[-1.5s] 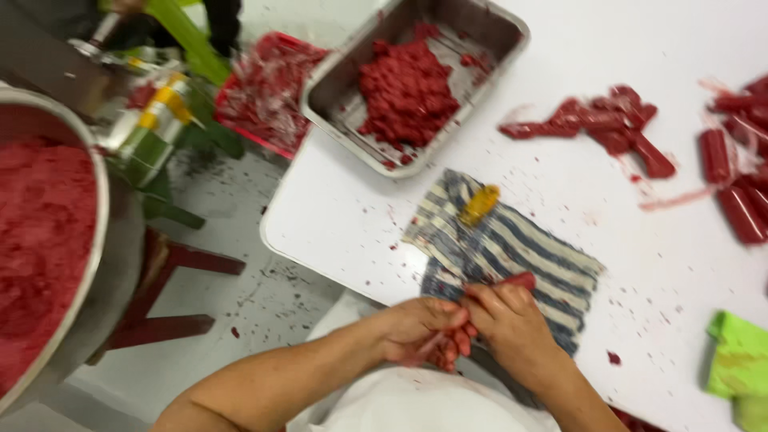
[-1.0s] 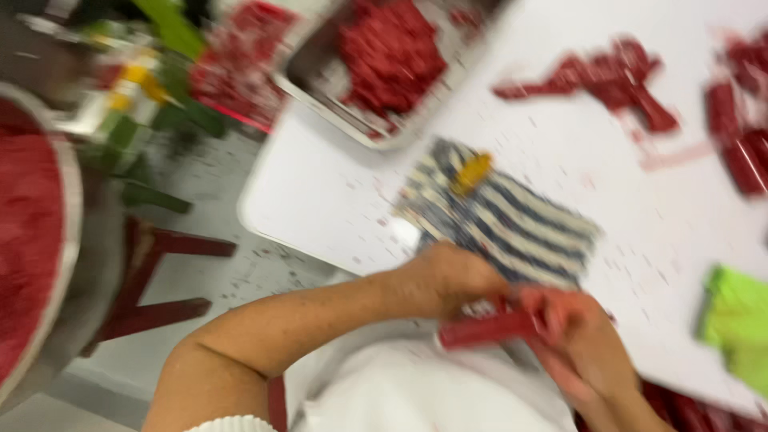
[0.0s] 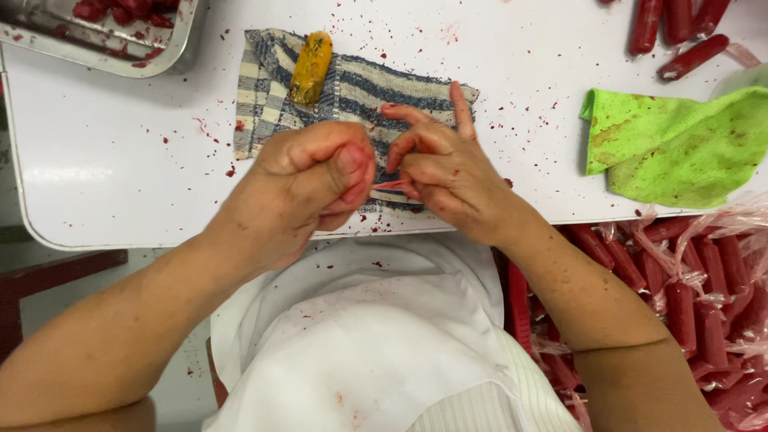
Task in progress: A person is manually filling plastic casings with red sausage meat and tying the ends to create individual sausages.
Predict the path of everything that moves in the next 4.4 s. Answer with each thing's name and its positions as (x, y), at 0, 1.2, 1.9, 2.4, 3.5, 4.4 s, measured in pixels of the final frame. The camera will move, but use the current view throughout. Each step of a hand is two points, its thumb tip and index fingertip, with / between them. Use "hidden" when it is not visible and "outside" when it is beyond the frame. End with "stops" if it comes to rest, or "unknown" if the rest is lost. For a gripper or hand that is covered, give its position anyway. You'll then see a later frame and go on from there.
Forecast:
red sausage in plastic casing: (408, 187) (382, 276) (405, 167) (400, 183) (395, 161) (544, 27)
left hand: (364, 157)/(348, 199) (345, 222)/(335, 239) (358, 173)/(375, 174) (404, 240)/(397, 180) (376, 145)/(380, 124) (392, 39)/outside
right hand: (426, 188)/(417, 210) (433, 256)/(438, 267) (435, 185)/(411, 190) (419, 188)/(400, 194) (397, 154)/(381, 145) outside

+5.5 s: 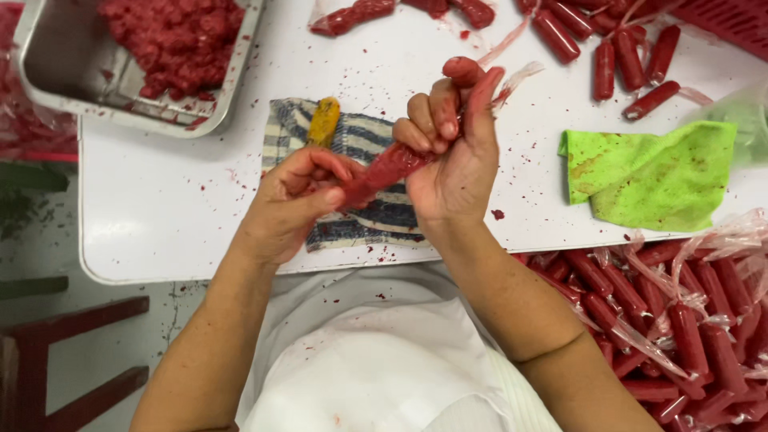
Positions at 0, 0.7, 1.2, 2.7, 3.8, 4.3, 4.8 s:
red sausage in plastic casing: (382, 172) (351, 183) (364, 192) (312, 194) (345, 210) (351, 239) (245, 285)
left hand: (344, 196)/(345, 174) (361, 201)/(366, 191) (369, 208)/(361, 228) (301, 215)/(294, 225) (336, 222)/(335, 221) (346, 250)/(333, 256) (203, 307)/(222, 303)
right hand: (492, 80)/(451, 81) (388, 102)/(370, 125) (388, 113)/(382, 150) (338, 227)/(335, 160) (382, 214)/(324, 182) (353, 229)/(372, 232) (392, 116)/(390, 123)

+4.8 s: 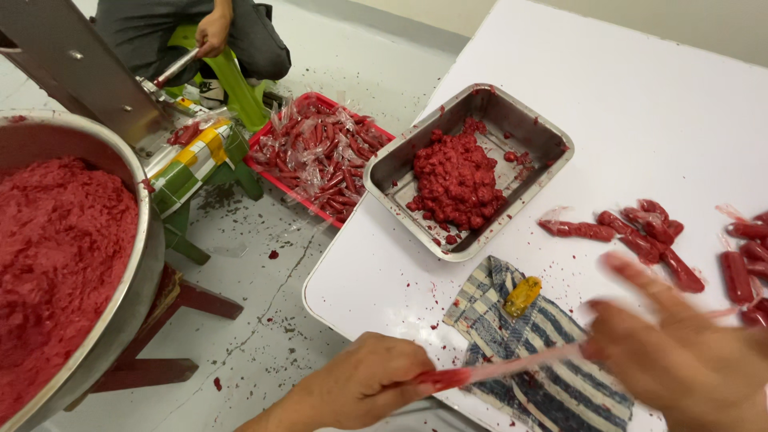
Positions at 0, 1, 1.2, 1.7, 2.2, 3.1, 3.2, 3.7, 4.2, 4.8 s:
red sausage in plastic casing: (430, 382) (555, 354) (577, 374) (593, 386) (608, 397) (515, 417) (528, 385) (566, 402) (566, 398) (580, 390)
left hand: (433, 390)/(429, 390) (593, 326)/(596, 339) (628, 335)/(613, 346) (660, 395)/(648, 395) (610, 385)/(596, 386) (525, 414)/(535, 422) (545, 413)/outside (550, 385)/(540, 399) outside/(553, 395) (568, 388)/(567, 369)
right hand: (637, 338)/(625, 338) (565, 340)/(553, 347) (577, 359)/(558, 366) (591, 374)/(587, 385) (603, 388)/(591, 407) (569, 429)/(568, 426) (572, 402)/(570, 402) (565, 406)/(558, 412) (565, 415)/(550, 400) (545, 380)/(581, 372)

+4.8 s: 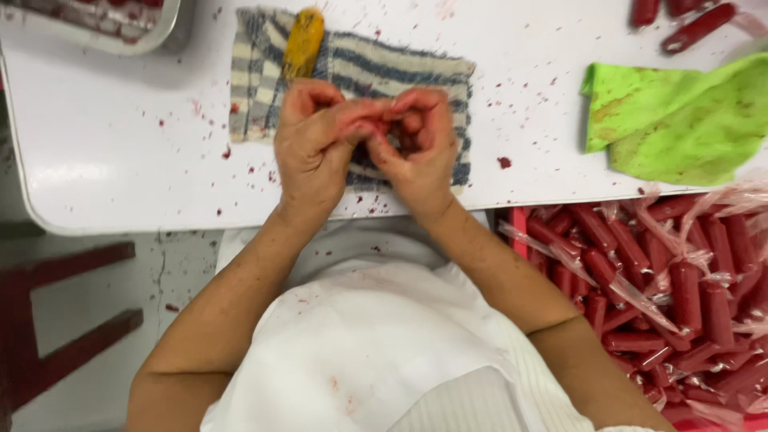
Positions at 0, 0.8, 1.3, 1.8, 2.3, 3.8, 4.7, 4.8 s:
red sausage in plastic casing: outside outside outside (348, 100) (346, 109) (102, 224) (333, 171) (351, 161)
left hand: (374, 138)/(370, 116) outside outside (303, 98)/(321, 55) (362, 140)/(360, 124) (92, 238)/(167, 255) (335, 125)/(349, 143) (308, 130)/(335, 147)
right hand: (364, 142)/(396, 109) outside (419, 103)/(414, 53) (387, 30)/(373, 72) (398, 77)/outside outside (370, 160)/(355, 186) (392, 147)/(345, 159)

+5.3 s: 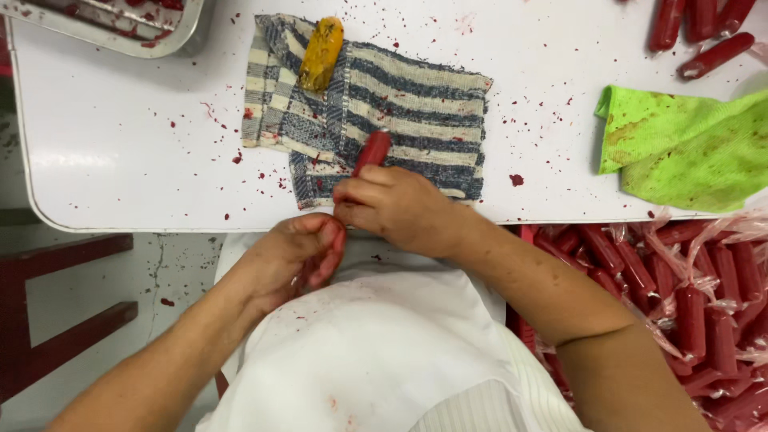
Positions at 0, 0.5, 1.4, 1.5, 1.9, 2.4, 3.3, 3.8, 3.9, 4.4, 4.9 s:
red sausage in plastic casing: (370, 160) (363, 203) (401, 155) (403, 157) (408, 144) (364, 169) outside stops
red sausage in plastic casing: outside outside outside outside outside outside outside (402, 115) (379, 126) (317, 165) (257, 215)
left hand: (337, 236)/(340, 247) (374, 170)/(391, 185) (399, 202)/(381, 130) (400, 207)/(388, 142) (398, 188)/(375, 152) (373, 167)/(383, 169) outside (400, 141)/(390, 158) (392, 153)/(387, 169) (355, 205)/(351, 173) (273, 257)/(278, 236)
right hand: (347, 225)/(341, 218) (414, 172)/(414, 169) (402, 163)/(388, 169) (402, 162)/(386, 165) (378, 145)/(382, 131) (366, 176)/(360, 140) (480, 113)/(479, 69) (648, 34)/outside (457, 120)/(482, 30) (352, 132)/(366, 155) (298, 153)/(338, 164)

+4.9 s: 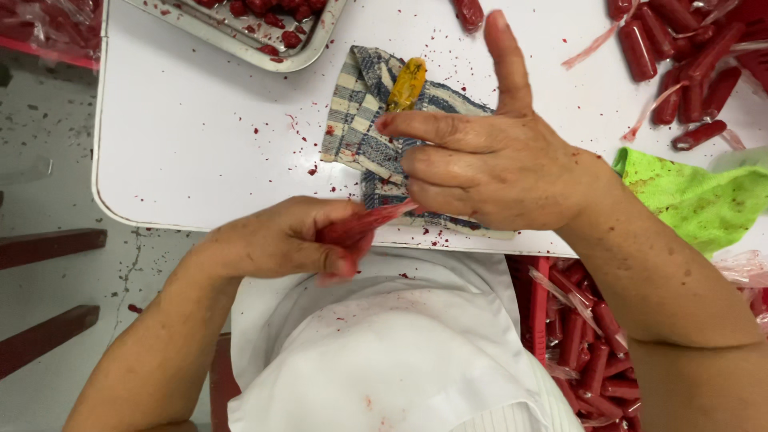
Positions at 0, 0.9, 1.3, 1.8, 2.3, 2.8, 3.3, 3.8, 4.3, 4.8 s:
red sausage in plastic casing: (350, 230) (299, 164) (468, 194) (556, 199) (429, 185) (465, 229) (500, 171) (502, 198) (523, 172) (501, 186)
left hand: (364, 272)/(362, 252) (337, 160)/(343, 169) (439, 161)/(463, 159) (444, 191)/(442, 208) (365, 258)/(372, 272) (448, 239)/(464, 232) (443, 208)/(441, 221) (469, 236)/(455, 198) (461, 204)/(442, 159) (445, 158)/(449, 169)
right hand: (400, 179)/(430, 192) (354, 118)/(313, 94) (417, 172)/(414, 195) (482, 177)/(463, 196) (389, 245)/(379, 239) (479, 220)/(478, 226) (473, 206)/(466, 208) (468, 201)/(459, 220) (446, 176)/(473, 143) (458, 183)/(446, 198)

